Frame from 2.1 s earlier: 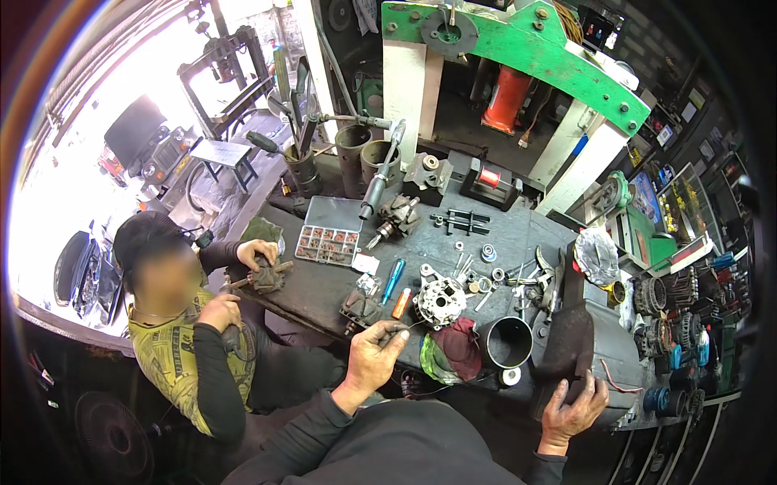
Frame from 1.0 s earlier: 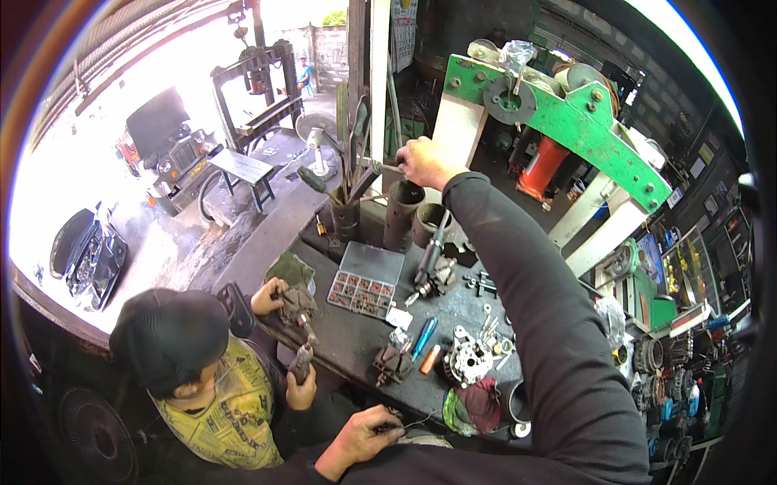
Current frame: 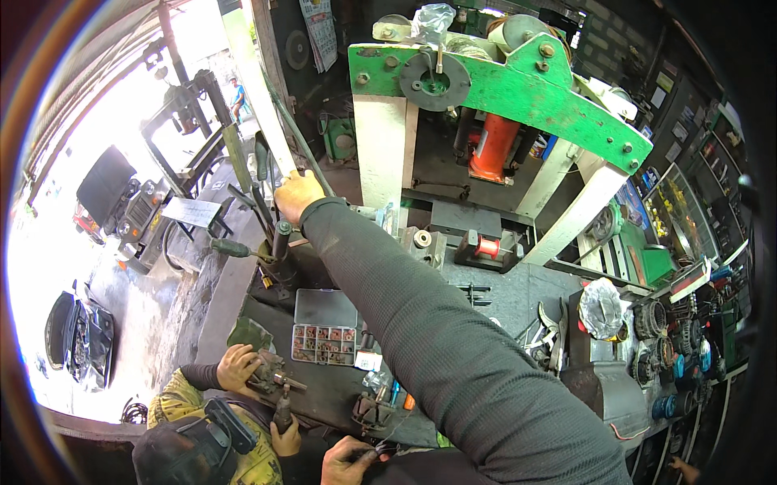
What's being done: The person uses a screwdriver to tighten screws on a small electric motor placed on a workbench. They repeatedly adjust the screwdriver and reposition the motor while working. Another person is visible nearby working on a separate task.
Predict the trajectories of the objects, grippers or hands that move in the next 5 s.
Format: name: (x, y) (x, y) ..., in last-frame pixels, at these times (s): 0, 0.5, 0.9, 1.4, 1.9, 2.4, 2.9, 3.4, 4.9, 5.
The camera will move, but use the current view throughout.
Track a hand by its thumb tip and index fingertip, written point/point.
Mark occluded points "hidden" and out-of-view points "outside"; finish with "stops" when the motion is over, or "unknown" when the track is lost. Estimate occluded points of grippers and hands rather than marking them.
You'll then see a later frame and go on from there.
large soldering iron with dark handle: (366, 330) (366, 330) (366, 330) (366, 330) (366, 330) (366, 330) (379, 302) (583, 429) (671, 413) (671, 412)
thin silver solder wire: (378, 445) (380, 444) (381, 444) (381, 446) (381, 448) (372, 444) (369, 439) (411, 445) (624, 453) (623, 452)
right hand: (283, 201)/(284, 200) (285, 205)/(285, 202) (285, 205)/(286, 202) (283, 203)/(284, 200) (284, 202)/(284, 200) (312, 185)/(325, 173) (370, 256)/(369, 267) (546, 411)/(546, 399) (676, 401)/(670, 401) (676, 398)/(669, 399)

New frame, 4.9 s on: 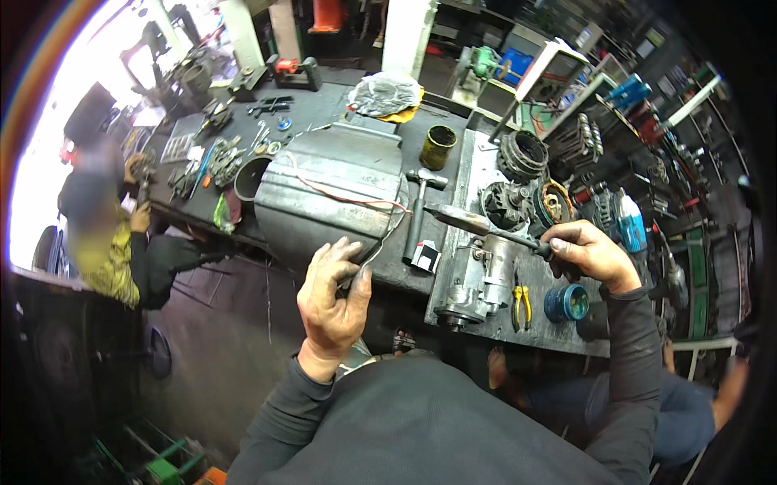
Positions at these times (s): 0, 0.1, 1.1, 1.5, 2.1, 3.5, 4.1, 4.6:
large soldering iron with dark handle: (510, 236) (510, 235) (476, 239) (474, 239) (471, 237) (470, 234) stops
left hand: (369, 272)/(356, 269) (370, 272)/(356, 269) (361, 258)/(351, 243) (365, 260)/(354, 250) (364, 259)/(354, 253) (365, 259)/(356, 256) stops
right hand: (550, 248)/(542, 252) (548, 242)/(540, 250) (496, 260)/(501, 242) (500, 255)/(504, 238) (503, 254)/(506, 236) (512, 243)/(518, 225) (514, 237)/(522, 220) (516, 235)/(522, 218)

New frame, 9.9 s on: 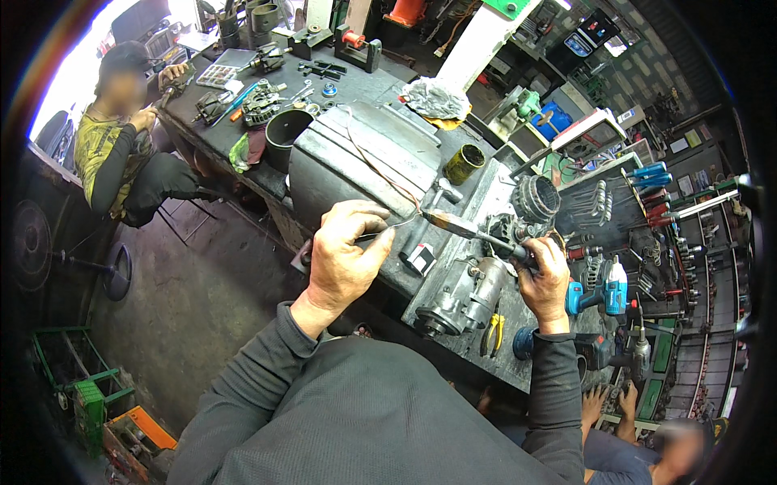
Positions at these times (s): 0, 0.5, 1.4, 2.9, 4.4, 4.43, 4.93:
left hand: (385, 233)/(381, 228) (385, 233)/(381, 229) (387, 235)/(383, 230) (388, 235)/(384, 230) (395, 233)/(389, 229) (396, 233)/(390, 230) (402, 231)/(396, 228)

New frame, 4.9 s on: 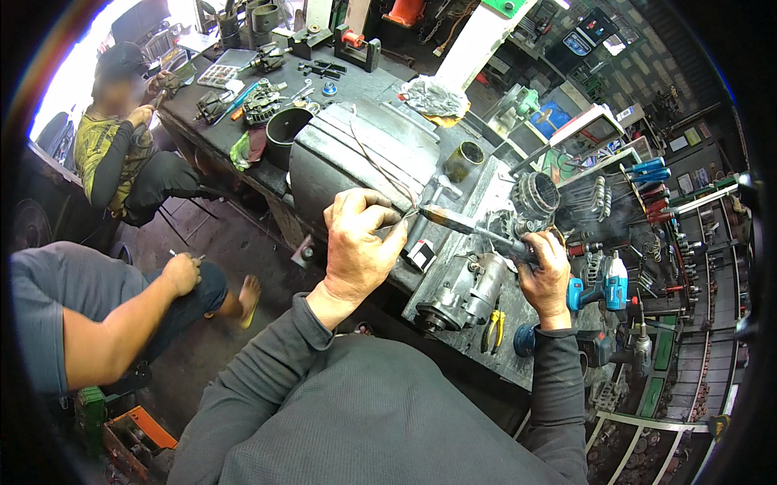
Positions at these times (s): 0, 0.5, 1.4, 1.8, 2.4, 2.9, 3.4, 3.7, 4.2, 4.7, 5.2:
large soldering iron with dark handle: (481, 232) (500, 246) (518, 288) (518, 292) (518, 305) (518, 326) (520, 307) (522, 300) (523, 300) (523, 302) (527, 296)
thin silver solder wire: (407, 216) (316, 239) hidden hidden hidden hidden hidden hidden hidden hidden hidden
red and white wire lead: (375, 166) (375, 166) (391, 189) (389, 186) (476, 146) hidden hidden hidden hidden (484, 331) (477, 339)
left hand: (401, 225)/(396, 222) (312, 248)/(311, 241) (371, 185)/(383, 171) (368, 178)/(373, 171) (454, 146)/(444, 135) (448, 286)/(435, 282) (434, 287)/(428, 291) (448, 293)/(437, 293) (458, 300)/(451, 304) (464, 302)/(454, 307) (468, 302)/(458, 305)
right hand: (514, 257)/(525, 238) (514, 284)/(528, 270) (516, 326)/(531, 320) (515, 331)/(530, 325) (518, 341)/(532, 333) (523, 361)/(534, 353) (537, 348)/(540, 330) (544, 335)/(547, 314) (549, 332)/(550, 312) (550, 339)/(548, 322) (559, 326)/(562, 303)

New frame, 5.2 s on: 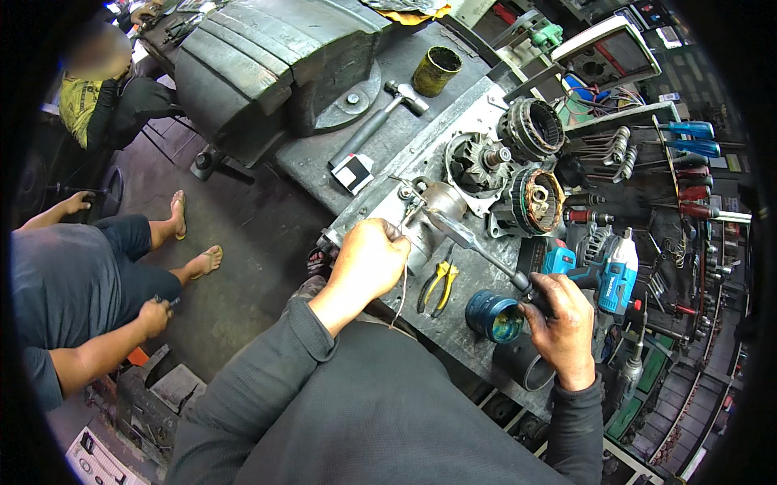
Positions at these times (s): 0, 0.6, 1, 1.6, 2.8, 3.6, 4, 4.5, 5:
red and white wire lead: (402, 295) (402, 290) (404, 289) (392, 312) (395, 308) (396, 304) stops
left hand: (401, 242)/(392, 245) (401, 240)/(392, 247) (402, 241)/(394, 244) (396, 253)/(386, 228) (395, 246)/(386, 239) stops
right hand: (524, 309)/(535, 277) (522, 299)/(529, 267) (526, 296)/(527, 265) (525, 303)/(522, 271) (519, 302)/(522, 269) (523, 302)/(520, 269) (519, 307)/(516, 272) (521, 311)/(513, 273) (515, 309)/(521, 272)

